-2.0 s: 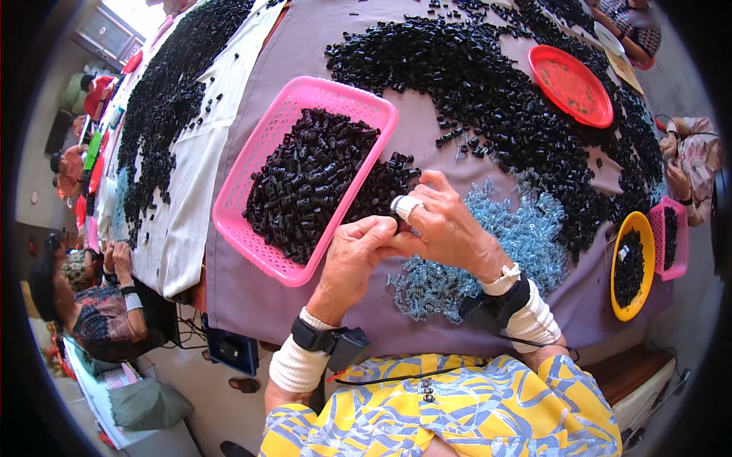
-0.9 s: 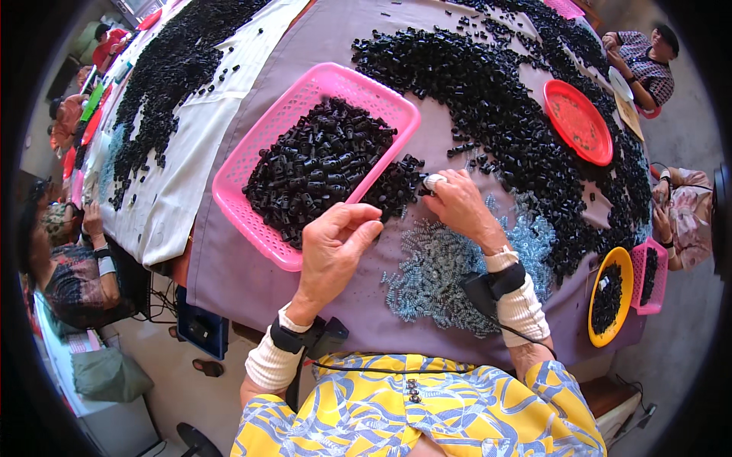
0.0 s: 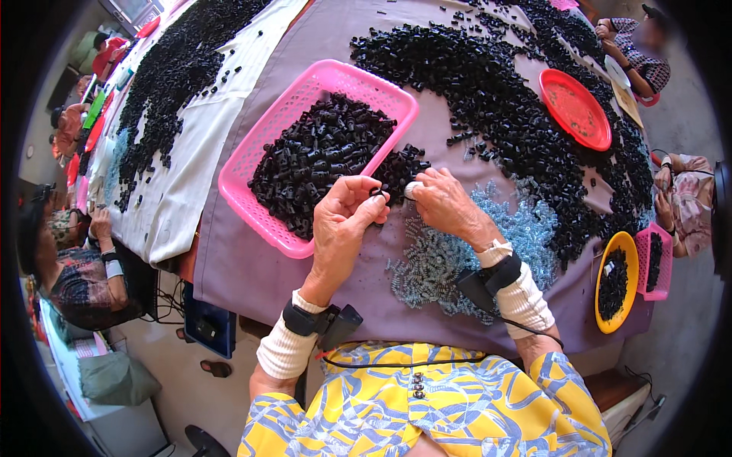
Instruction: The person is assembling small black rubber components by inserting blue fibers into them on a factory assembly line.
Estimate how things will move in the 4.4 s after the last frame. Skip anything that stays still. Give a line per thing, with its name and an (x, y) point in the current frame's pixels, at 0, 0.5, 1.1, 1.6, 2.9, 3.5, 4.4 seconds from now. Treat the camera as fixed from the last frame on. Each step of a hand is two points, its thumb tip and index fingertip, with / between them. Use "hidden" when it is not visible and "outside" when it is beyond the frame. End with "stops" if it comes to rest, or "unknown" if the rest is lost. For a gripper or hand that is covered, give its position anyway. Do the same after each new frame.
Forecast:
small black rubber component: (381, 195) (378, 198) (399, 205) (405, 215) (398, 200) (356, 172) (382, 178)
left hand: (378, 197)/(375, 184) (379, 205)/(377, 189) (399, 214)/(400, 197) (403, 224)/(406, 205) (402, 210)/(404, 194) (359, 177)/(358, 163) (382, 187)/(383, 172)
right hand: (422, 199)/(416, 198) (417, 198)/(417, 196) (412, 202)/(418, 194) (413, 213)/(416, 201) (406, 198)/(413, 195) (415, 192)/(409, 188) (415, 194)/(412, 188)

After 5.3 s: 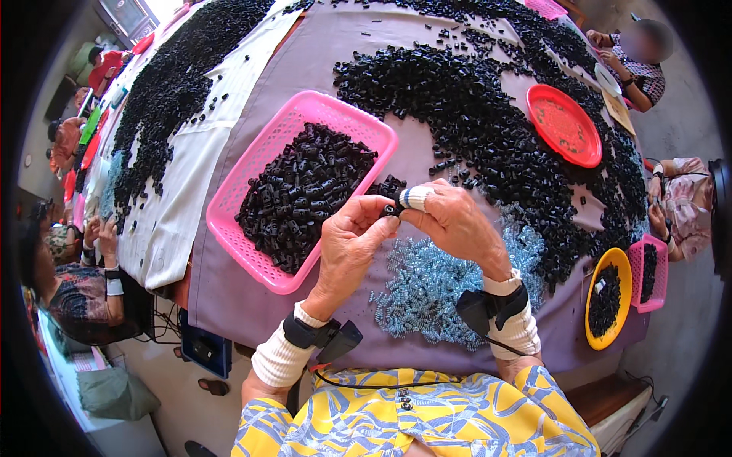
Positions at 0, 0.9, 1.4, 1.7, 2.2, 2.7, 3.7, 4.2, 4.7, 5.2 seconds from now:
small black rubber component: (390, 211) (393, 207) (395, 206) (396, 209) (397, 210) (397, 210) (397, 213) (400, 219) stops
left hand: (392, 218)/(392, 202) (393, 216)/(397, 195) (388, 219)/(392, 196) (388, 220)/(396, 198) (388, 221)/(398, 198) (389, 221)/(395, 200) (383, 203)/(404, 211) (390, 215)/(401, 221) (391, 217)/(402, 224) (389, 210)/(402, 228)

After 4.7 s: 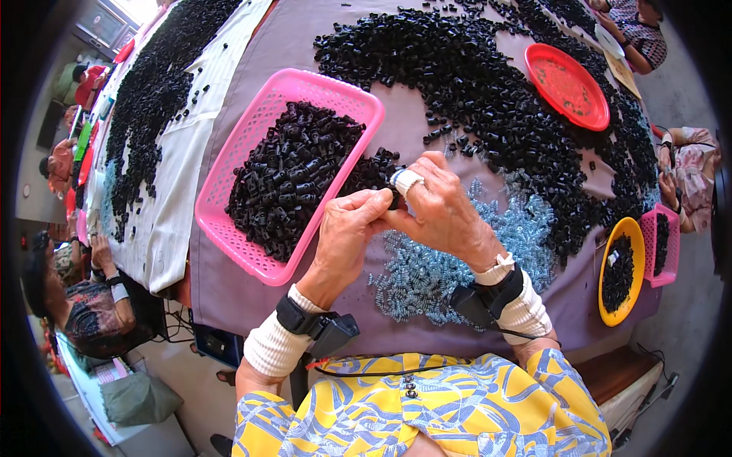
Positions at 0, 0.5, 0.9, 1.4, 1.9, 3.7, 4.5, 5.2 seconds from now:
small black rubber component: hidden hidden hidden hidden hidden (359, 195) (375, 206) (355, 196)
left hand: (382, 194)/(395, 201) (379, 187)/(395, 206) (374, 187)/(395, 204) (388, 197)/(403, 208) (285, 203)/(276, 199) (351, 200)/(355, 188) (372, 212)/(375, 198) (355, 203)/(356, 185)
right hand: (395, 206)/(403, 193) (393, 206)/(407, 196) (389, 206)/(406, 200) (386, 217)/(407, 202) (421, 187)/(425, 175) (402, 214)/(400, 214) (393, 202)/(401, 201) (367, 191)/(373, 179)

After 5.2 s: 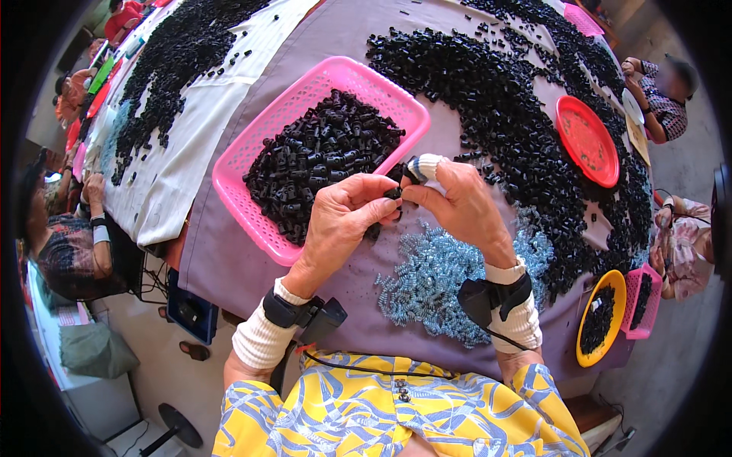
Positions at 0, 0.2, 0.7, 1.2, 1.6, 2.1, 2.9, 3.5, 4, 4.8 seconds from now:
small black rubber component: (392, 194) (392, 195) (388, 193) (392, 194) (394, 192) (371, 185) (401, 193) (391, 190) (377, 184) (388, 192)
left hand: (391, 202)/(394, 184) (391, 202)/(394, 185) (386, 201)/(388, 186) (390, 202)/(391, 186) (393, 199)/(393, 185) (372, 193)/(371, 182) (398, 200)/(401, 187) (390, 197)/(391, 184) (377, 192)/(375, 181) (388, 200)/(388, 184)
right hand: (406, 192)/(413, 183) (401, 192)/(409, 182) (399, 189)/(405, 178) (401, 193)/(411, 183) (403, 187)/(410, 179) (417, 200)/(424, 195) (410, 214)/(421, 193) (409, 207)/(414, 200) (497, 167)/(499, 157) (415, 190)/(416, 177)

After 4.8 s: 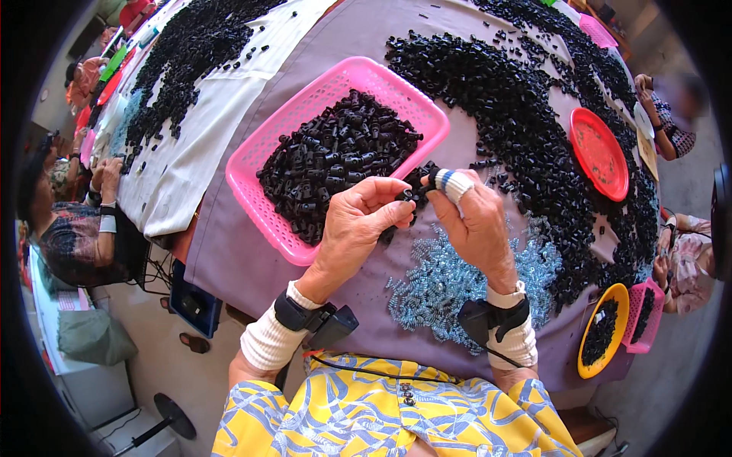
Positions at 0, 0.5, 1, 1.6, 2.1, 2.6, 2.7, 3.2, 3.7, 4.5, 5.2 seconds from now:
small black rubber component: (406, 197) (402, 195) (408, 199) (410, 198) (409, 200) (412, 199) (414, 201) (422, 199) (419, 207) stops
left hand: (406, 204)/(406, 188) (405, 205)/(405, 188) (407, 209)/(409, 192) (404, 207)/(410, 190) (401, 208)/(407, 192) (403, 205)/(410, 191) (406, 209)/(412, 193) (412, 197)/(419, 195) (406, 202)/(423, 213) stops
right hand: (433, 195)/(435, 183) (418, 200)/(424, 191) (426, 208)/(429, 201) (430, 210)/(430, 198) (425, 215)/(426, 204) (424, 211)/(424, 203) (426, 214)/(426, 204) (413, 209)/(429, 199) (414, 220)/(430, 210) stops

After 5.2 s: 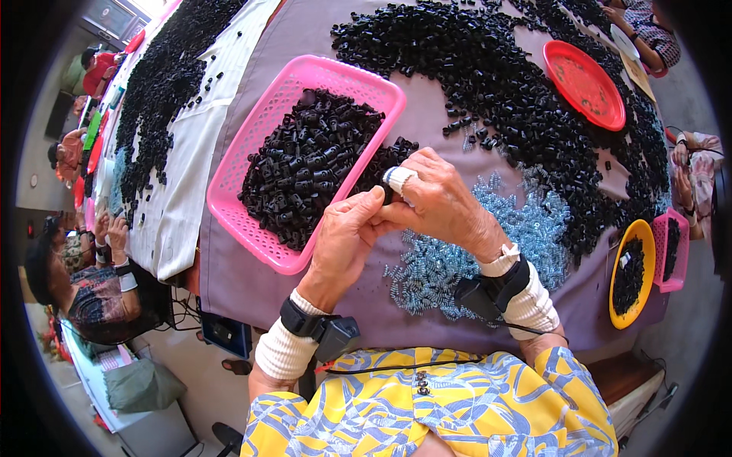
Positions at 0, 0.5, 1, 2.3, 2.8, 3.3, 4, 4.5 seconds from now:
left hand: (369, 188)/(392, 196) (380, 198)/(394, 201) (264, 191)/(254, 177) (329, 194)/(334, 188) (333, 199)/(339, 193) (336, 195)/(343, 188) (323, 200)/(329, 194) (394, 206)/(393, 190)
right hand: (386, 206)/(399, 193) (392, 215)/(405, 191) (437, 159)/(439, 142) (440, 164)/(445, 154) (445, 164)/(443, 156) (439, 161)/(444, 156) (418, 191)/(418, 178) (421, 195)/(421, 180)

